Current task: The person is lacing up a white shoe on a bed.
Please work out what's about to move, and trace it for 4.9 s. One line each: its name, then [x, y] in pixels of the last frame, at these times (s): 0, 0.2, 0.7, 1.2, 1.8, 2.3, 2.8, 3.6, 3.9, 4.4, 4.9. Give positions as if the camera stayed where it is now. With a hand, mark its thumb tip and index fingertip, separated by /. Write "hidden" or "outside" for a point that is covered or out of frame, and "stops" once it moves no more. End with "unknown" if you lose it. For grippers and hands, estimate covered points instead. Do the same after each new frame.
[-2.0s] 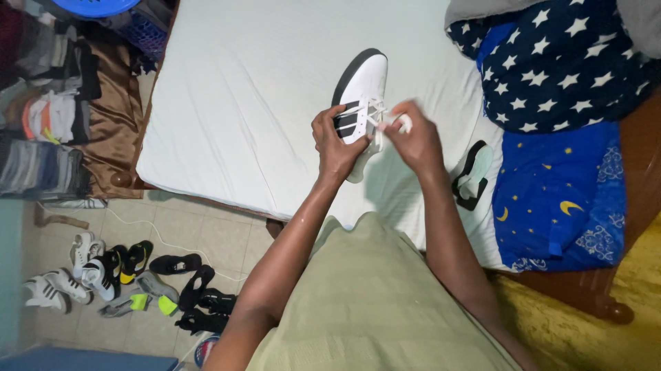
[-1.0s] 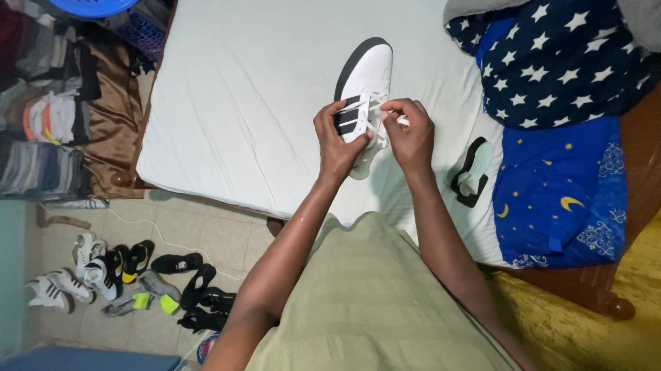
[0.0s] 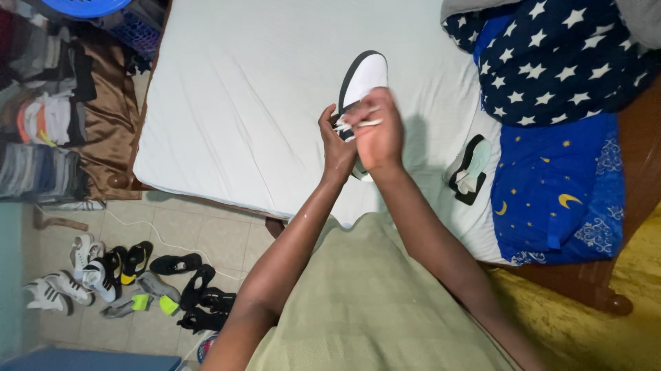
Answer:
white sneaker with black stripes: [362, 95] [360, 101] [376, 108] [404, 96] [376, 110] [387, 112] [380, 122] [367, 137] [368, 133] [365, 126] [371, 132]
white shoelace: [356, 124] [344, 135] [358, 129] [394, 100] [365, 117] [344, 122] [353, 107] [356, 100] [372, 125] [368, 119] [368, 117]
left hand: [369, 131]/[333, 106] [367, 133]/[327, 102] [365, 128]/[339, 94] [322, 172]/[325, 141] [355, 121]/[352, 119] [331, 114]/[341, 99] [346, 81]/[351, 81] [357, 93]/[354, 87] [362, 140]/[382, 113] [343, 122]/[349, 114] [382, 94]/[375, 97]
right hand: [379, 94]/[370, 99] [367, 106]/[360, 104] [386, 115]/[393, 90] [416, 108]/[433, 82] [382, 122]/[401, 86] [387, 120]/[413, 91] [382, 127]/[407, 102] [370, 137]/[384, 117] [374, 131]/[385, 117] [367, 130]/[388, 104] [363, 137]/[383, 101]

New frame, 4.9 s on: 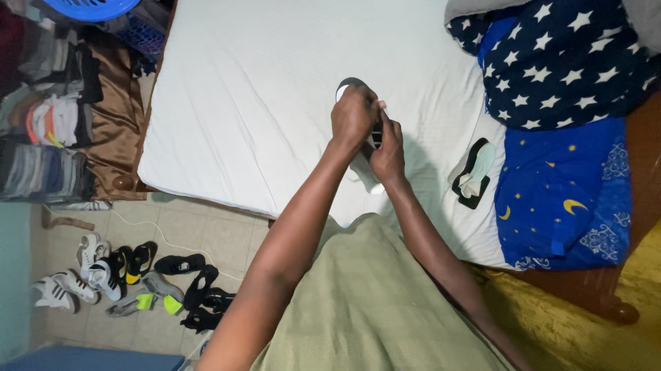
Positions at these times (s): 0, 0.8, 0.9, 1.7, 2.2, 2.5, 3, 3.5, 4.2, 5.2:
white sneaker with black stripes: [370, 137] [368, 129] [367, 130] [366, 130] [361, 132] [355, 135] [356, 129] [359, 113] [355, 110] [357, 108]
white shoelace: [366, 123] [367, 121] [368, 121] [372, 126] [375, 128] [373, 131] [371, 124] [372, 120] [387, 126] [380, 124]
left hand: [380, 99]/[373, 102] [365, 125]/[357, 122] [370, 123]/[357, 122] [362, 127]/[361, 125] [364, 132]/[364, 128] [369, 132]/[364, 130] [365, 124]/[362, 122] [378, 134]/[373, 122] [356, 127]/[352, 120] [356, 128]/[352, 122]
right hand: [362, 141]/[381, 106] [371, 131]/[390, 113] [369, 132]/[388, 113] [374, 130]/[387, 127] [382, 135]/[380, 127] [377, 137]/[372, 130] [372, 129]/[375, 121] [380, 117]/[381, 117] [389, 120]/[394, 115] [400, 111]/[397, 121]

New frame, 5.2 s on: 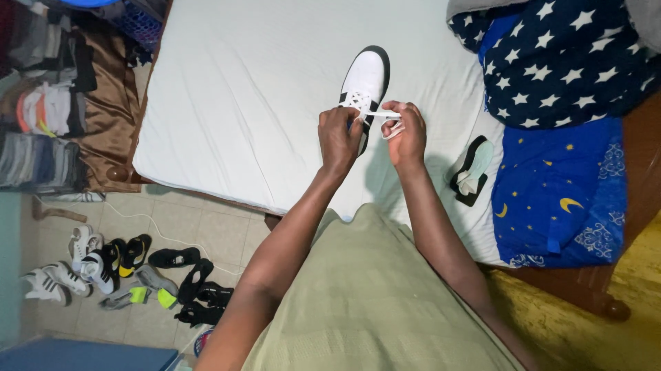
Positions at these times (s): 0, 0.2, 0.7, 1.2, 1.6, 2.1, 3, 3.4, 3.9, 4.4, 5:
white sneaker with black stripes: [362, 100] [366, 101] [370, 103] [365, 112] [374, 108] [369, 121] [365, 124] [358, 125] stops
white shoelace: [384, 117] [380, 124] [372, 112] [372, 119] [380, 120] [389, 118] [401, 111] [386, 125] [376, 124] [374, 126] [368, 118]
left hand: [360, 121]/[356, 115] [364, 122]/[361, 117] [373, 127]/[369, 122] [369, 139]/[375, 135] [362, 142]/[345, 93] [364, 142]/[341, 105] [361, 141]/[338, 110] [357, 138]/[332, 114] [356, 138]/[332, 114] [363, 142]/[335, 113] [363, 141]/[332, 110]
right hand: [404, 105]/[401, 115] [405, 103]/[404, 117] [375, 113]/[379, 125] [380, 125]/[377, 134] [388, 119]/[383, 129] [400, 110]/[413, 95] [425, 113]/[420, 115] [421, 114]/[420, 105] [382, 125]/[388, 113] [364, 127]/[375, 119] [367, 127]/[367, 123]

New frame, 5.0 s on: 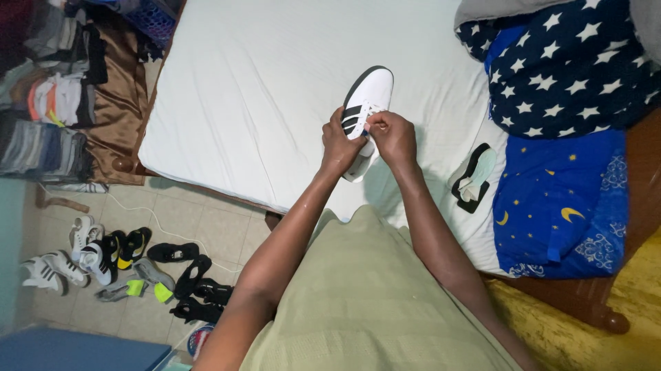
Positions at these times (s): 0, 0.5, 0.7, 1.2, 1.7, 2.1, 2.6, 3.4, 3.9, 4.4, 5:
white sneaker with black stripes: [365, 118] [365, 114] [364, 113] [364, 112] [366, 114] [354, 113] [350, 110] [360, 114] [353, 115] [366, 111] [365, 119]
white shoelace: [373, 114] [375, 115] [375, 110] [374, 112] [372, 119] [371, 117] [378, 121] [384, 112] [369, 116] [342, 126] [351, 129]
left hand: [366, 137]/[337, 106] [365, 137]/[336, 104] [364, 137]/[339, 101] [363, 138]/[337, 100] [366, 139]/[343, 103] [352, 134]/[327, 101] [349, 134]/[324, 100] [357, 137]/[333, 102] [353, 139]/[327, 106] [361, 131]/[325, 104] [368, 142]/[329, 102]
right hand: [372, 123]/[371, 119] [368, 127]/[369, 123] [367, 125]/[367, 119] [368, 119]/[378, 109] [372, 108]/[376, 108] [379, 119]/[383, 116] [398, 104]/[402, 104] [403, 102]/[398, 104] [373, 113]/[374, 117] [348, 121]/[347, 101] [364, 116]/[363, 117]

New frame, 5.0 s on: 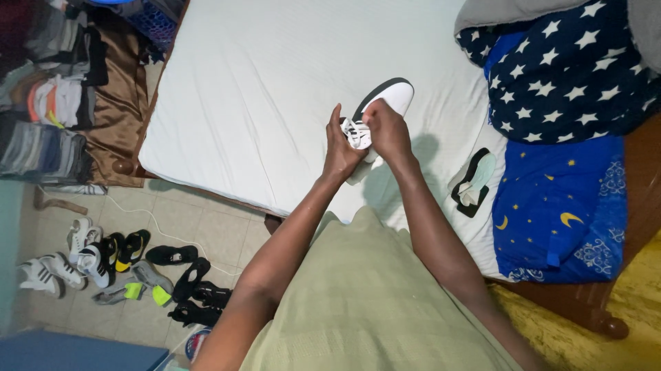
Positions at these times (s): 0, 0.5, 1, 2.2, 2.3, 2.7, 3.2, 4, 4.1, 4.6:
white sneaker with black stripes: [370, 122] [371, 127] [368, 119] [375, 135] [374, 135] [366, 139] [367, 139] stops
white shoelace: [356, 132] [355, 129] [362, 120] [358, 121] [361, 120] [355, 127] [360, 118] [371, 123] stops
left hand: [373, 145]/[335, 105] [370, 145]/[330, 105] [361, 141]/[330, 104] [342, 104]/[352, 100] [351, 107]/[356, 96] [357, 117]/[350, 113] [359, 124]/[343, 98] [363, 140]/[368, 129] [362, 139]/[367, 123] [358, 142]/[358, 115]
right hand: [369, 119]/[368, 120] [374, 120]/[375, 118] [370, 136]/[386, 103] [389, 130]/[390, 120] [386, 132]/[385, 117] [380, 135]/[376, 134] [380, 134]/[380, 122] [382, 134]/[383, 120] stops

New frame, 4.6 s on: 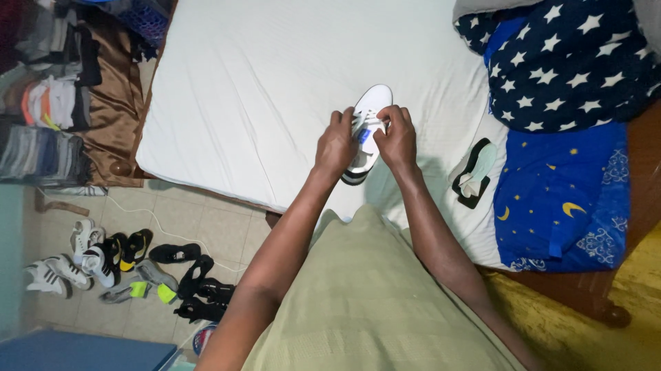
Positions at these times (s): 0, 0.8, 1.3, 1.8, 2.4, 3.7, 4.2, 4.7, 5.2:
white sneaker with black stripes: [367, 134] [367, 127] [364, 132] [363, 135] [361, 135] [359, 118] [360, 126] [367, 119] [363, 120]
white shoelace: [362, 118] [372, 112] [371, 115] [371, 114] [372, 121] [389, 122] [385, 110] [367, 119] [371, 120]
left hand: [353, 138]/[352, 111] [357, 113]/[362, 103] [362, 106]/[364, 82] [368, 108]/[372, 105] [363, 121]/[363, 109] [352, 119]/[353, 103] [356, 120]/[358, 110] [360, 122]/[353, 107] [366, 124]/[357, 110]
right hand: [380, 129]/[381, 115] [380, 130]/[387, 108] [379, 128]/[386, 110] [378, 128]/[386, 115] [379, 130]/[384, 118] [410, 109]/[418, 100] [400, 99]/[397, 103] [367, 126]/[373, 125] [370, 117]/[368, 132]

